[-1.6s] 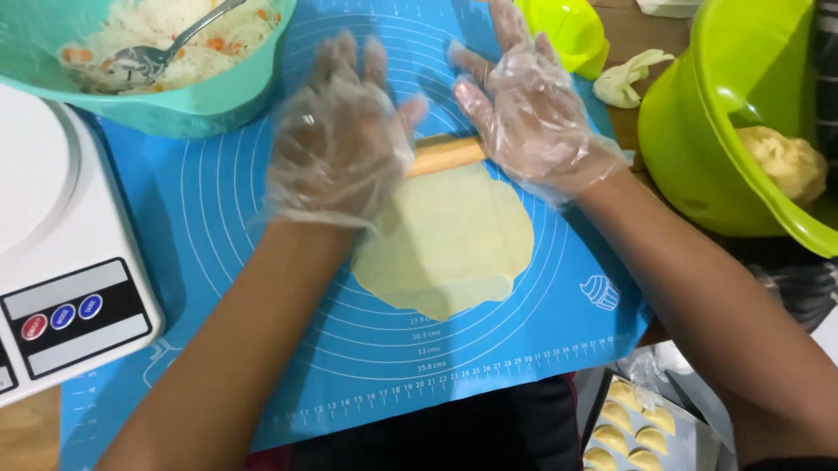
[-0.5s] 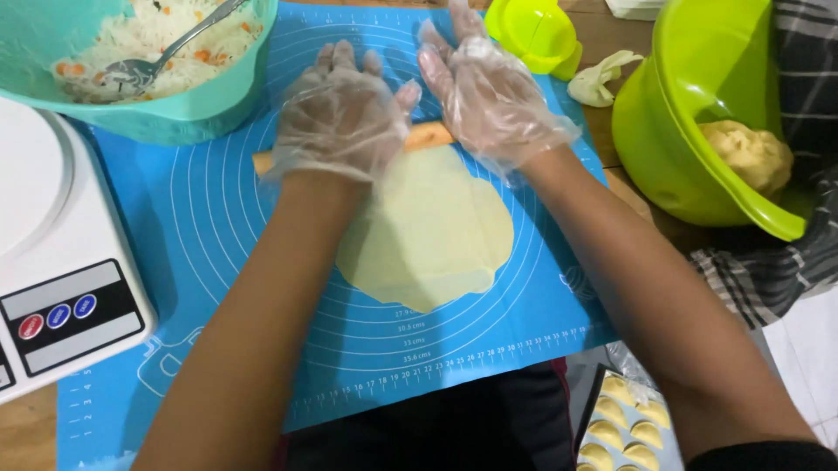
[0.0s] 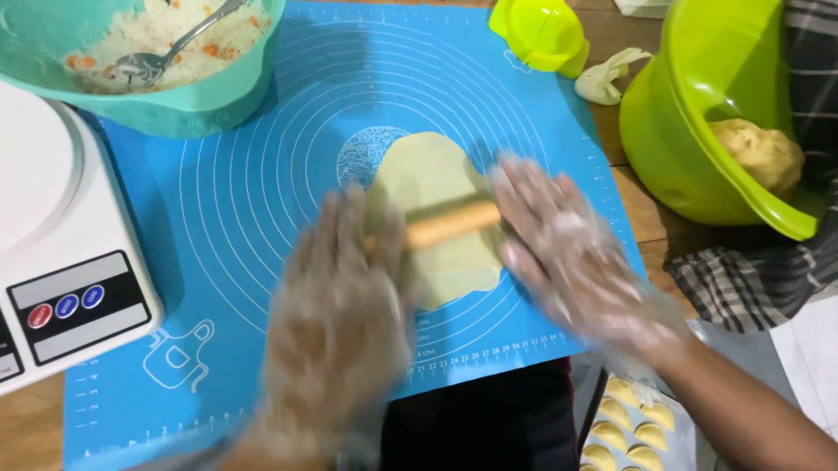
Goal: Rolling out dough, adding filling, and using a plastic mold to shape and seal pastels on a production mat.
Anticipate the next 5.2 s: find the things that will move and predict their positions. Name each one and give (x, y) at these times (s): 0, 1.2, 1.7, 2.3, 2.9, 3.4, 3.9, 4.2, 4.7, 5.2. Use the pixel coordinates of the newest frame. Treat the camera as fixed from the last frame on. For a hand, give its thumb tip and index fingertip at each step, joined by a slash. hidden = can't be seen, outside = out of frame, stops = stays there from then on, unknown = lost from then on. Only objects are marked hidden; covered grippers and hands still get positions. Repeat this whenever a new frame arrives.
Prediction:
wooden rolling pin: (416, 233) (413, 246) (410, 235) (421, 338) (397, 180) (397, 191) (400, 213) stops
flat dough sheet: (432, 216) (432, 216) (432, 216) (432, 216) (430, 155) (444, 166) (424, 222) stops
blue silicone mat: (360, 203) (360, 203) (360, 203) (360, 203) (380, 167) (369, 171) (363, 196) (364, 201) (369, 219) (354, 220)
left hand: (419, 268)/(386, 203) (407, 239)/(359, 192) (405, 188)/(361, 134) (470, 405)/(432, 319) (409, 113)/(367, 73) (420, 144)/(378, 88) (351, 350)/(360, 293) (308, 366)/(319, 312) (293, 460)/(302, 412) (332, 460)/(318, 401)
right hand: (508, 243)/(495, 167) (514, 220)/(485, 193) (482, 167)/(477, 108) (517, 369)/(510, 286) (441, 120)/(443, 72) (513, 65)/(499, 71) (516, 332)/(522, 285) (510, 298)/(501, 264) (555, 366)/(532, 334) (620, 377)/(529, 365)

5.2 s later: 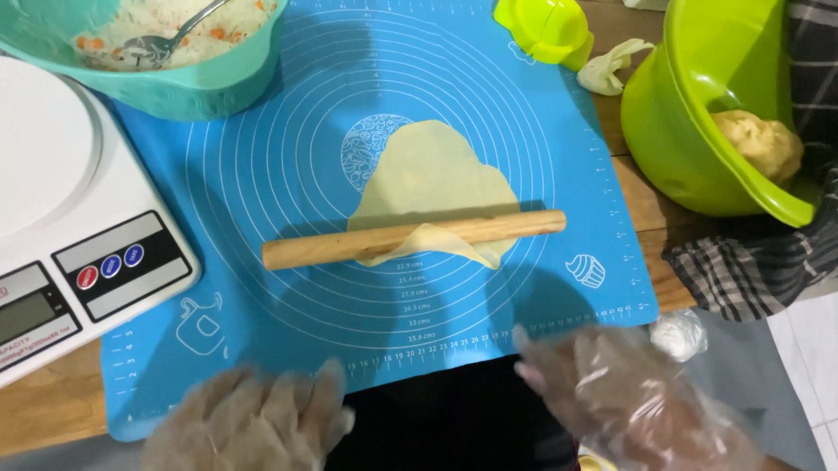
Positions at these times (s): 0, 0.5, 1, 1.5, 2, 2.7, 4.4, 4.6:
wooden rolling pin: (415, 238) (422, 229) (420, 294) (422, 286) (423, 265) (419, 245) (432, 210) (430, 226)
left hand: (342, 422)/(328, 368) (359, 154)/(339, 112) (376, 280)/(353, 208) (400, 266)/(362, 199) (383, 202)/(355, 142) (366, 201)/(338, 132) (367, 92)/(351, 72) (388, 132)/(353, 84)
right hand: (614, 342)/(529, 332) (487, 122)/(497, 72) (493, 232)/(479, 161) (488, 225)/(480, 151) (484, 180)/(473, 126) (480, 150)/(469, 95) (494, 92)/(481, 63) (502, 107)/(510, 56)

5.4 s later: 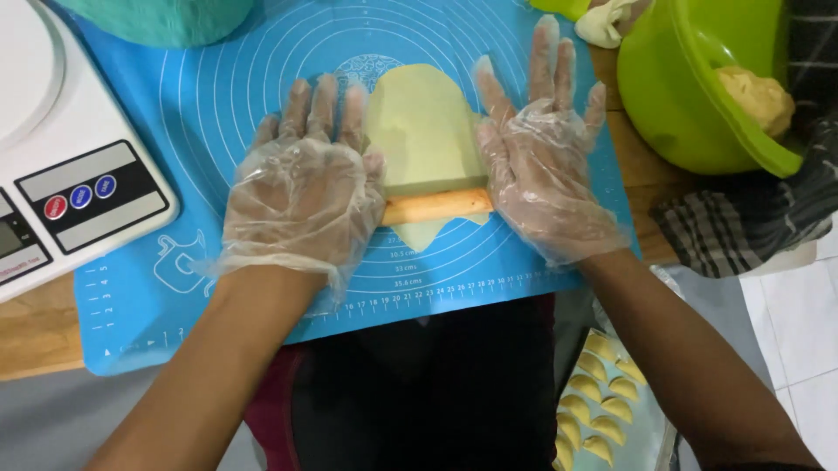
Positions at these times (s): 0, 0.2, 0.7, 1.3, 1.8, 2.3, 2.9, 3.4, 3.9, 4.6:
wooden rolling pin: (416, 208) (416, 214) (420, 254) (417, 188) (416, 227) (424, 209) (424, 213) (414, 197) (416, 222) (416, 186)
left hand: (368, 160)/(345, 91) (367, 173)/(347, 100) (378, 228)/(359, 155) (378, 112)/(346, 48) (384, 194)/(359, 121) (382, 153)/(353, 90) (382, 165)/(355, 97) (371, 132)/(349, 62) (378, 171)/(354, 102) (374, 109)/(344, 38)
right hand: (485, 126)/(485, 65) (486, 145)/(486, 74) (493, 202)/(487, 132) (496, 77)/(501, 24) (489, 158)/(486, 86) (491, 125)/(492, 54) (477, 141)/(480, 69) (487, 98)/(479, 55) (469, 153)/(468, 81) (493, 81)/(482, 49)

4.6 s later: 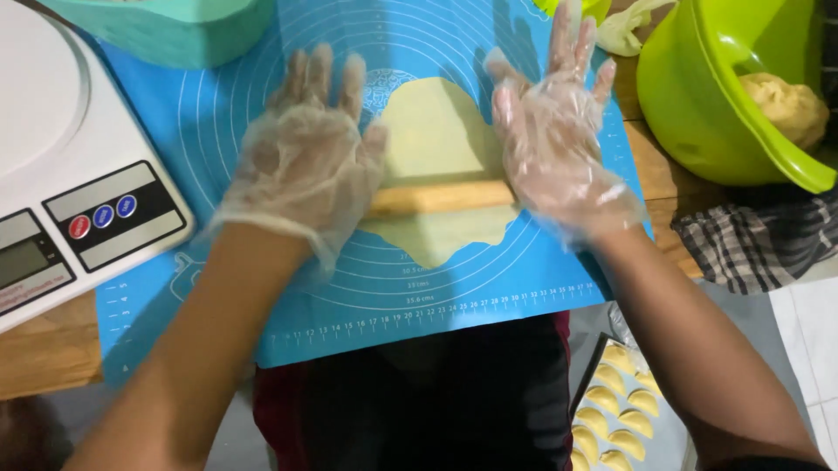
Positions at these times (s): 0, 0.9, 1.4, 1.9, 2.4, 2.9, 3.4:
wooden rolling pin: (422, 199) (425, 197) (426, 266) (428, 201) (423, 149) (421, 126) (423, 91)
left hand: (378, 125)/(348, 56) (371, 124)/(343, 53) (418, 278)/(399, 188) (406, 156)/(377, 65) (404, 87)/(373, 13) (392, 98)/(364, 27) (406, 31)/(368, 4)
right hand: (497, 93)/(486, 61) (509, 93)/(494, 62) (511, 216)/(499, 146) (504, 121)/(500, 47) (478, 34)/(461, 23) (486, 39)/(476, 31) (474, 5)/outside

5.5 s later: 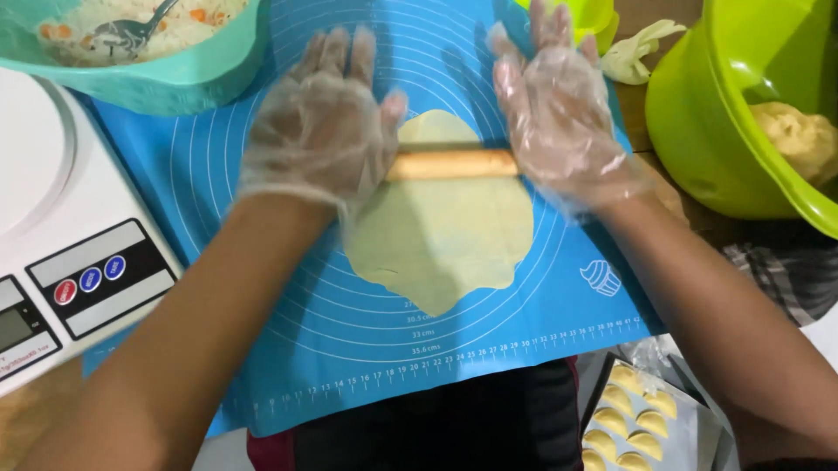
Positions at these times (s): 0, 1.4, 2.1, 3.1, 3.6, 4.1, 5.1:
wooden rolling pin: (429, 165) (456, 301) (440, 135) (466, 310) (449, 181) (446, 112) (447, 204)
left hand: (396, 94)/(358, 31) (405, 328)/(369, 241) (404, 12)/(360, 6) (425, 342)/(385, 252) (424, 117)/(373, 41) outside/(376, 15) (443, 223)/(407, 141)
right hand: (507, 76)/(501, 24) (548, 295)/(547, 212) (495, 18)/(515, 65) (541, 339)/(544, 244) (503, 126)/(501, 52) (510, 44)/outside (509, 220)/(495, 146)

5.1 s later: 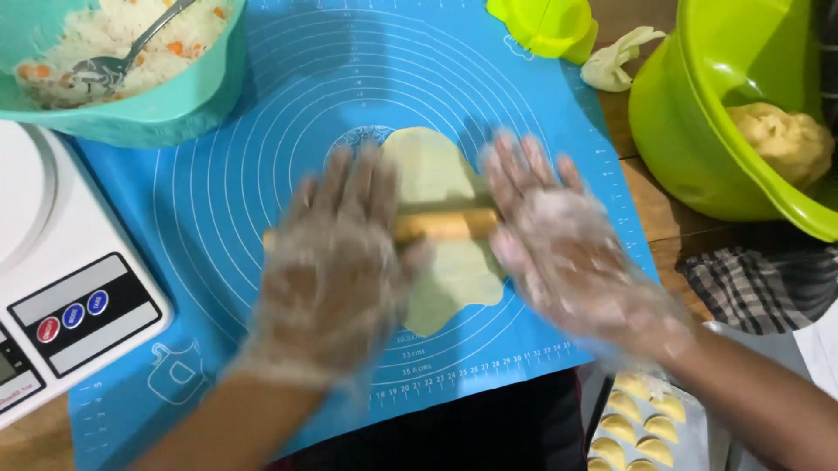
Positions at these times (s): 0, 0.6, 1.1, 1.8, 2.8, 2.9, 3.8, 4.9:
wooden rolling pin: (422, 228) (431, 112) (457, 111) (651, 196) (578, 105) (578, 105) (578, 105) hidden
lime green plastic pastry mold: (545, 24) (545, 24) (545, 24) (545, 24) (545, 24) (545, 24) (409, 5) (393, 60)
left hand: (425, 241)/(384, 159) (412, 4)/(349, 30) (419, 81)/(393, 76) (427, 105)/(423, 79) (406, 97)/(403, 106) (438, 94)/(433, 129) (430, 94)/(430, 99) (513, 165)/(480, 150)
right hand: (492, 236)/(475, 159) (492, 16)/(501, 16) (556, 91)/(540, 14) (660, 255)/(667, 185) outside outside outside (476, 77)/(482, 49)

